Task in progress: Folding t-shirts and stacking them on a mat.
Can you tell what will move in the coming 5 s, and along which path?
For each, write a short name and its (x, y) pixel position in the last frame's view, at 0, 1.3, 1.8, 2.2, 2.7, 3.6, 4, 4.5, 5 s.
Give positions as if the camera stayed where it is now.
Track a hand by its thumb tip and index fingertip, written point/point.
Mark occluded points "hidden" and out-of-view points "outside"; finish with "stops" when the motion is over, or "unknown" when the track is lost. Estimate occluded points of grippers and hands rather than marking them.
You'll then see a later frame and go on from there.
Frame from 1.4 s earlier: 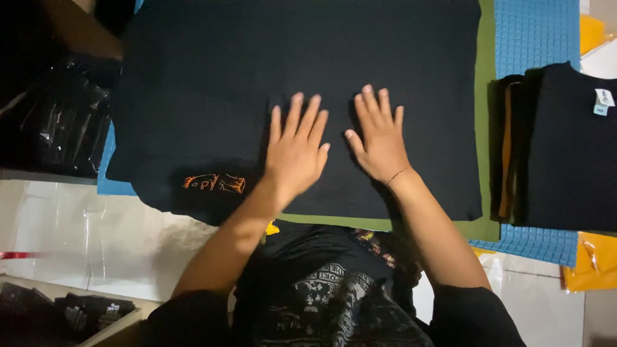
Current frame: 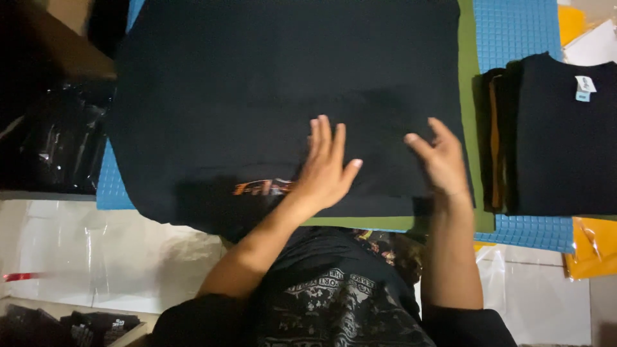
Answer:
black t-shirt with orange flame print: (333, 145) (285, 139) (291, 135) (321, 69) (328, 87) (323, 86) (323, 86) (325, 91) (368, 115)
left hand: (357, 163)/(341, 125) (237, 125)/(235, 115) (277, 137)/(271, 130) (233, 72)/(287, 55) (289, 108)/(275, 93) (324, 118)/(318, 85) (321, 75)/(301, 42) (299, 86)/(277, 76) (339, 121)/(335, 108)
right hand: (411, 137)/(425, 119) (339, 126)/(355, 115) (333, 130)/(345, 123) (318, 128)/(321, 105) (356, 139)/(368, 124) (336, 122)/(343, 91) (324, 76)/(342, 41) (354, 90)/(381, 74) (425, 105)/(441, 92)

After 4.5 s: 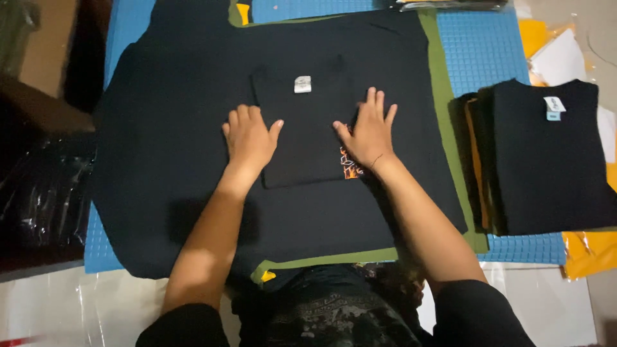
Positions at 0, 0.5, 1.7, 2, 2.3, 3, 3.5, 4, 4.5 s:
black t-shirt with orange flame print: (307, 125) (353, 145) (524, 156) (534, 148) stops
plain black t-shirt: (270, 140) (270, 140) (270, 140) (270, 140) (270, 140) (270, 140) (269, 157) (265, 158) (263, 152)
left hand: (281, 124)/(258, 116) (323, 158)/(318, 144) (363, 216)/(365, 183) (239, 213)/(205, 194) (182, 221)/(149, 206) (135, 238)/(113, 242) (121, 251)/(109, 263) (86, 250)/(95, 253) (59, 252)/(76, 229)
right hand: (335, 123)/(359, 105) (404, 135)/(418, 122) (528, 149)/(556, 117) (527, 159)/(550, 142) (412, 210)/(424, 181) (380, 243)/(379, 225) (377, 239)/(376, 237) (377, 231)/(382, 218) (432, 223)/(423, 222)

